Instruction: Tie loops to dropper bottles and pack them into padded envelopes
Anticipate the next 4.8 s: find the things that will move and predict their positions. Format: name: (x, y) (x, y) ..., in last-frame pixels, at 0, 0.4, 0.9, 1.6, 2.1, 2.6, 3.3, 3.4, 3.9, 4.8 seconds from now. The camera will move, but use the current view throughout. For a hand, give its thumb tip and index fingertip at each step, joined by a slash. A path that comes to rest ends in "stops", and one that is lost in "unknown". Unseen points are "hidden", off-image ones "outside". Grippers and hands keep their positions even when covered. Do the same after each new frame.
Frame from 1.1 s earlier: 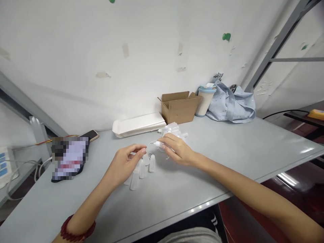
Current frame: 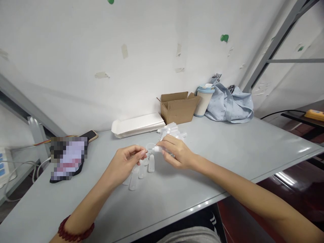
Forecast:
translucent dropper bottle with white cap: (161, 149) (162, 152) (162, 152) (161, 156) (160, 155) (158, 152) (156, 154) (157, 154) (156, 152) (136, 163)
left hand: (147, 150)/(147, 156) (149, 151)/(149, 156) (149, 151)/(149, 157) (151, 154)/(152, 161) (151, 154)/(153, 161) (149, 153)/(149, 154) (149, 153)/(148, 159) (149, 153)/(148, 159) (146, 151)/(146, 157) (125, 152)/(120, 158)
right hand: (163, 152)/(157, 150) (163, 153)/(157, 152) (163, 154)/(157, 153) (162, 155)/(157, 157) (160, 156)/(155, 157) (157, 153)/(153, 152) (157, 155)/(150, 154) (157, 156)/(149, 155) (156, 158)/(149, 150) (170, 142)/(165, 144)

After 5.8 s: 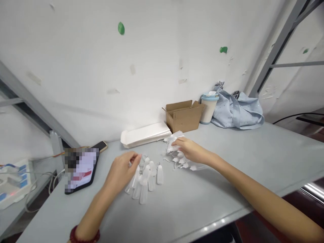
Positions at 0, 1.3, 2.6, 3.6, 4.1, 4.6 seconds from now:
translucent dropper bottle with white cap: (174, 148) (169, 158) (169, 159) (168, 161) (167, 163) (167, 165)
left hand: (141, 157)/(140, 164) (158, 162)/(158, 172) (159, 162)/(160, 171) (159, 162)/(158, 172) (160, 164)/(160, 173) (158, 165)/(158, 174)
right hand: (180, 150)/(172, 150) (170, 157)/(165, 157) (170, 157)/(166, 160) (168, 161)/(165, 161) (167, 162)/(164, 163) (167, 163)/(164, 165)

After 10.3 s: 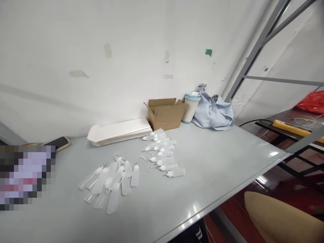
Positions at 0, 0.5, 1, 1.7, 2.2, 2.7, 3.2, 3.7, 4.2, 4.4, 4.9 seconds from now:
translucent dropper bottle with white cap: (166, 161) (166, 161) (170, 157) (144, 151) (146, 150) (146, 150) (146, 151) (146, 153) (150, 150) (147, 150) (146, 151)

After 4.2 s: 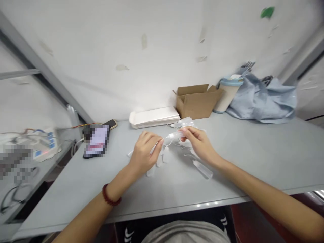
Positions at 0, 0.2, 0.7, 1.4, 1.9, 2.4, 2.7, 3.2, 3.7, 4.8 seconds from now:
translucent dropper bottle with white cap: (176, 136) (174, 136) (175, 135) (175, 135) (175, 136) (175, 137) (175, 137) (175, 139) (176, 142) (174, 143)
left hand: (160, 142)/(163, 144) (160, 142)/(163, 144) (161, 142)/(164, 144) (160, 142)/(164, 145) (160, 143)/(164, 145) (161, 144)/(164, 145) (162, 144)/(166, 145) (163, 147)/(165, 151) (165, 149)/(167, 155) (164, 149)/(167, 156)
right hand: (181, 129)/(179, 137) (182, 129)/(179, 137) (183, 127)/(179, 136) (182, 128)/(178, 136) (183, 128)/(179, 136) (182, 129)/(178, 135) (183, 130)/(178, 135) (183, 132)/(178, 137) (181, 135)/(178, 140) (178, 136)/(176, 143)

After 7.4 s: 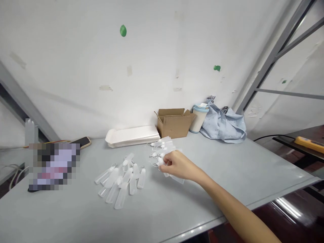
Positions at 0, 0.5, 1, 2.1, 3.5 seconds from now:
translucent dropper bottle with white cap: (164, 167) (162, 169) (159, 171) (154, 171) (158, 173)
right hand: (164, 167)/(174, 167) (165, 170)/(173, 173) (161, 173)/(169, 173) (156, 176)/(156, 176) (157, 177)/(162, 178)

